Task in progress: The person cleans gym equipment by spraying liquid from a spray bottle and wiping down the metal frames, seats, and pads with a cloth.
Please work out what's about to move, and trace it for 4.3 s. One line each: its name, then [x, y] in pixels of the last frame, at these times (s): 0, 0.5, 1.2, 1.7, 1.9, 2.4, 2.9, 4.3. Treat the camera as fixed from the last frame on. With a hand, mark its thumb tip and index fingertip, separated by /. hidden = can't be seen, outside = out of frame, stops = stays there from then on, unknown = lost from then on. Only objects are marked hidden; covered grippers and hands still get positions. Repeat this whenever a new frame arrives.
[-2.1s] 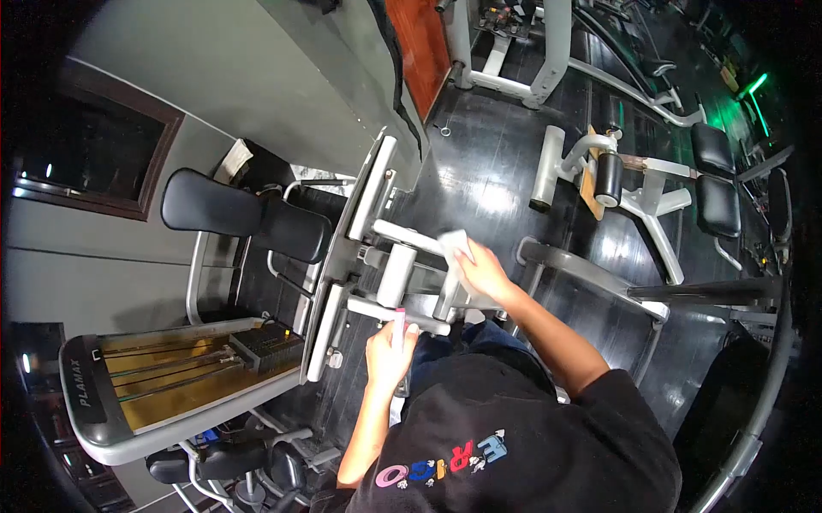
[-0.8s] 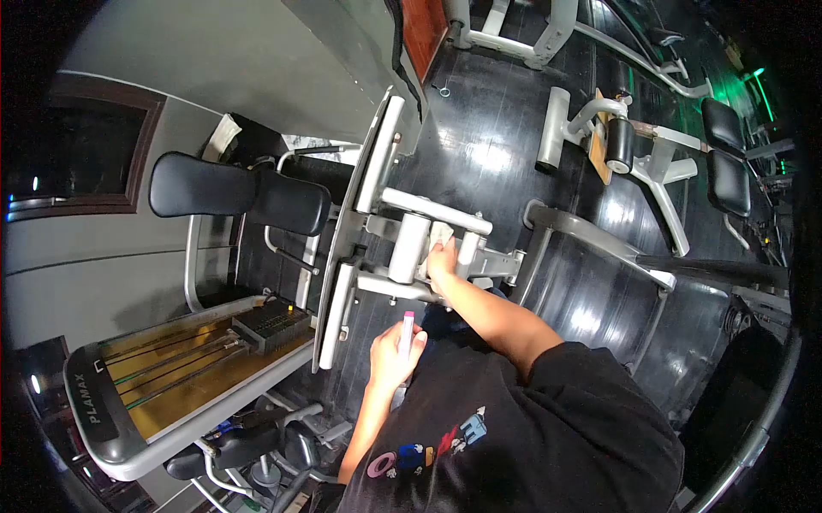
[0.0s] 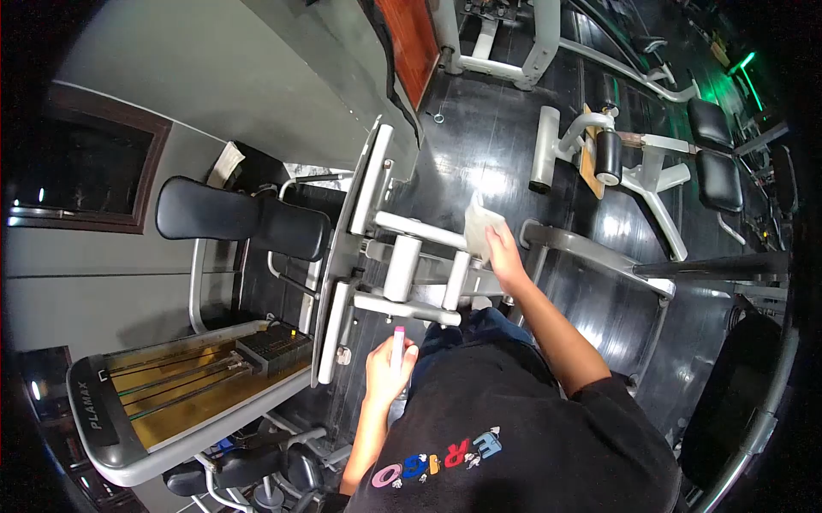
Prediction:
clear spray bottle with pink and white nozzle: [397, 351] [396, 366] [368, 392] [393, 438] [411, 455] [461, 506] outside outside
light gray cleaning cloth: [480, 228] [437, 269] [427, 340] [444, 427] [448, 453] [485, 505] outside [647, 504]
left hand: [416, 349]/[409, 346] [414, 363]/[410, 362] [383, 397]/[380, 387] [404, 454]/[403, 441] [419, 468]/[417, 457] outside/[463, 507] outside outside
right hand: [487, 229]/[479, 216] [450, 273]/[445, 260] [450, 333]/[438, 320] [455, 431]/[456, 416] [452, 461]/[458, 445] [494, 510]/[496, 500] outside [647, 506]/[651, 499]

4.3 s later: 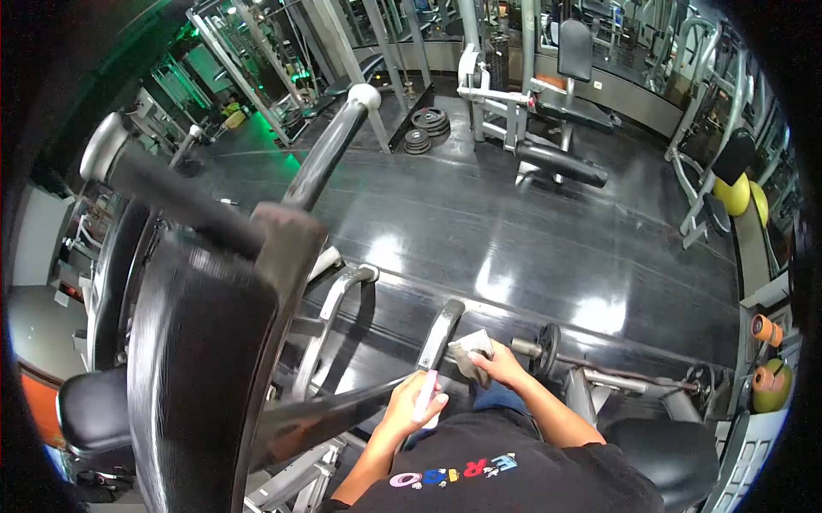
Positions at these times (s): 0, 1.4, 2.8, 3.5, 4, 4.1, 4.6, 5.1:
clear spray bottle with pink and white nozzle: [426, 398] [365, 261] [385, 239] [347, 243] [312, 239] [309, 245] [208, 277] [115, 367]
light gray cleaning cloth: [471, 355] [374, 215] [360, 228] [318, 235] [290, 224] [288, 224] [281, 227] [248, 269]
left hand: [445, 397]/[435, 387] [383, 270]/[377, 273] [374, 236]/[367, 248] [339, 236]/[334, 253] [302, 235]/[297, 261] [299, 238]/[293, 268] [190, 275]/[189, 297] [88, 359]/[94, 377]
right hand: [471, 358]/[470, 346] [376, 217]/[371, 219] [355, 228]/[349, 235] [314, 237]/[311, 242] [285, 226]/[284, 233] [284, 225]/[283, 232] [277, 228]/[276, 237] [245, 272]/[246, 277]

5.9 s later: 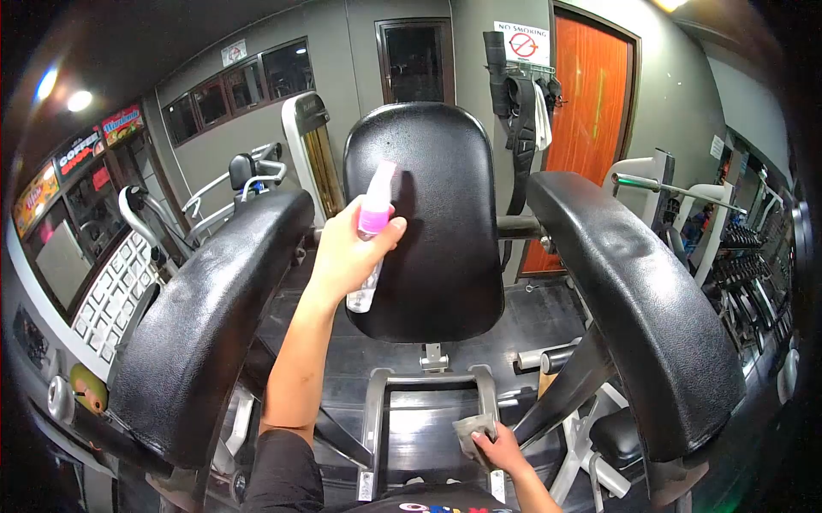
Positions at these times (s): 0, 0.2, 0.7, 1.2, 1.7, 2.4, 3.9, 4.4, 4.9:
clear spray bottle with pink and white nozzle: [371, 233] [400, 231] [371, 316] [388, 420] [392, 415] [390, 403] [384, 411] [377, 421] [358, 401]
light gray cleaning cloth: [474, 436] [471, 436] [511, 345] [461, 180] [443, 103] [433, 107] [409, 128] [373, 179] [382, 104]
left hand: [401, 222]/[389, 218] [424, 230]/[408, 217] [398, 321]/[388, 301] [408, 429]/[396, 413] [411, 424]/[402, 407] [409, 413]/[401, 394] [400, 423]/[395, 403] [394, 431]/[387, 413] [379, 410]/[371, 389]
right hand: [474, 434]/[475, 426] [471, 435]/[471, 426] [530, 342]/[522, 331] [452, 218]/[432, 185] [444, 112]/[440, 91] [424, 123]/[421, 103] [407, 156]/[386, 131] [382, 204]/[360, 190] [382, 118]/[373, 106]

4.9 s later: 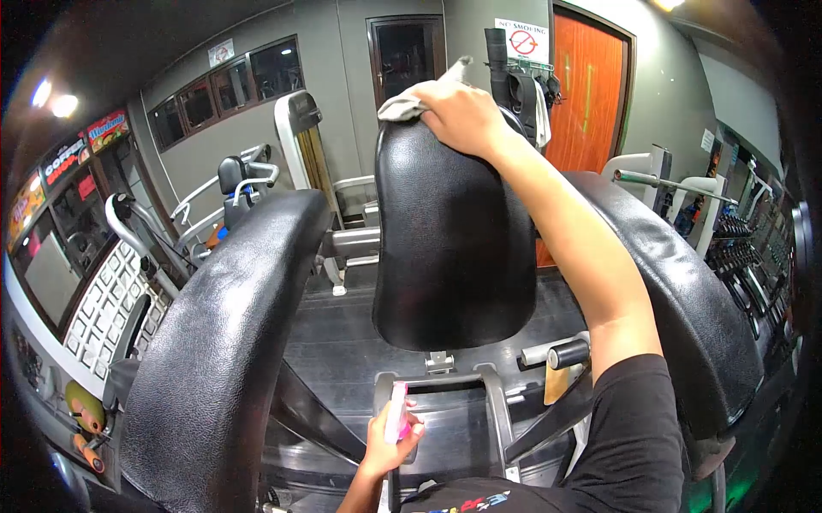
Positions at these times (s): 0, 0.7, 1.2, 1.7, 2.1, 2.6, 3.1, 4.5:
clear spray bottle with pink and white nozzle: [398, 418] [382, 284] [374, 334] [381, 389] [391, 410] [368, 432] [385, 417] [463, 360]
light gray cleaning cloth: [424, 96] [507, 72] [434, 109] [395, 114] [358, 223] [394, 90] [539, 131] [537, 377]
left hand: [422, 425]/[411, 404] [395, 260]/[395, 251] [391, 328]/[366, 285] [396, 382]/[375, 347] [409, 409]/[391, 366] [383, 429]/[365, 393] [399, 419]/[393, 392] [485, 359]/[461, 315]
right hand: [423, 112]/[413, 98] [517, 80]/[519, 61] [435, 139]/[414, 119] [411, 138]/[392, 123] [383, 235]/[387, 222] [403, 100]/[411, 99] [537, 137]/[538, 135] [546, 373]/[535, 375]

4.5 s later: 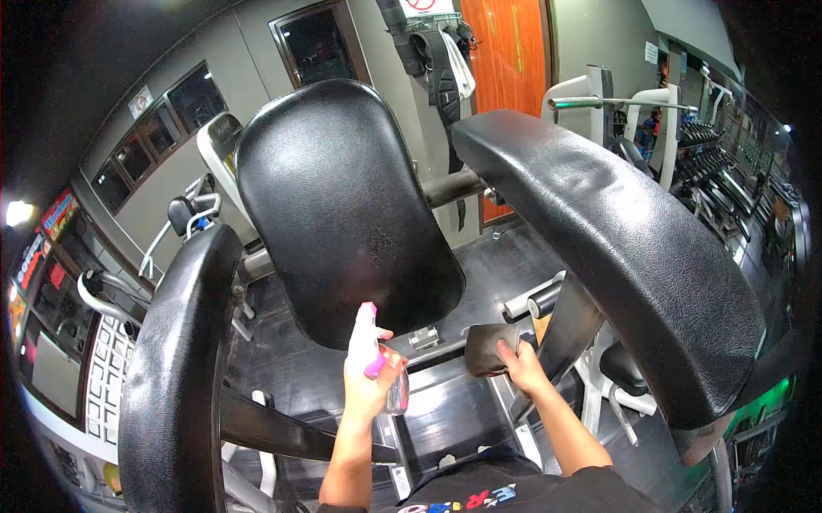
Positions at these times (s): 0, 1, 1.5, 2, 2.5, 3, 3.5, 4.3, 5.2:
clear spray bottle with pink and white nozzle: [378, 359] [384, 421] [394, 425] [388, 431] [386, 424] [343, 412] [315, 387] [325, 406] [349, 425]
light gray cleaning cloth: [489, 349] [401, 271] [348, 108] [445, 278] [387, 217] [375, 168] [371, 168] [368, 173] [346, 289]
left hand: [399, 355]/[368, 313] [404, 422]/[377, 381] [413, 428]/[403, 404] [405, 433]/[401, 410] [403, 427]/[397, 405] [359, 413]/[351, 389] [334, 382]/[324, 366] [340, 403]/[325, 371] [368, 426]/[345, 391]
right hand: [497, 344]/[490, 346] [404, 295]/[381, 283] [353, 130]/[326, 107] [439, 296]/[424, 269] [392, 240]/[362, 216] [381, 192]/[343, 162] [372, 197]/[340, 163] [372, 199]/[340, 168] [347, 308]/[314, 301]

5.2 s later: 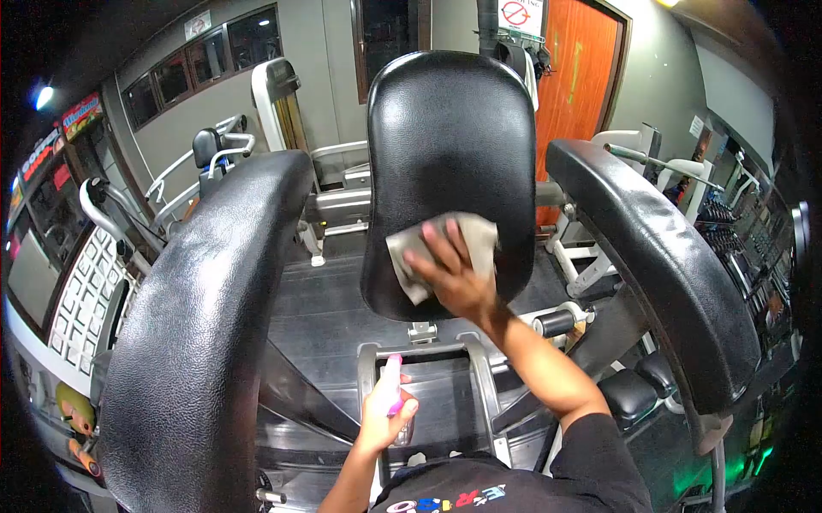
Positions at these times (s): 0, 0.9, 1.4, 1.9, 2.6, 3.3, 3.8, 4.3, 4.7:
clear spray bottle with pink and white nozzle: [394, 399] [388, 412] [386, 417] [362, 424] [417, 391] [428, 376] [420, 402] [392, 463] [389, 420]
light gray cleaning cloth: [442, 254] [418, 60] [342, 119] [348, 303] [492, 379] [502, 382] [553, 284] [489, 303] [485, 287]
left hand: [416, 403]/[396, 362] [410, 421]/[393, 381] [410, 424]/[400, 397] [385, 426]/[373, 404] [435, 394]/[424, 363] [442, 370]/[420, 339] [437, 401]/[406, 368] [413, 455]/[384, 440] [401, 405]/[373, 384]
right hand: [431, 275]/[409, 257] [409, 81]/[389, 58] [363, 142]/[362, 134] [357, 324]/[362, 318] [504, 370]/[494, 376] [512, 375]/[507, 381] [560, 296]/[556, 275] [477, 314]/[467, 301] [471, 296]/[458, 283]

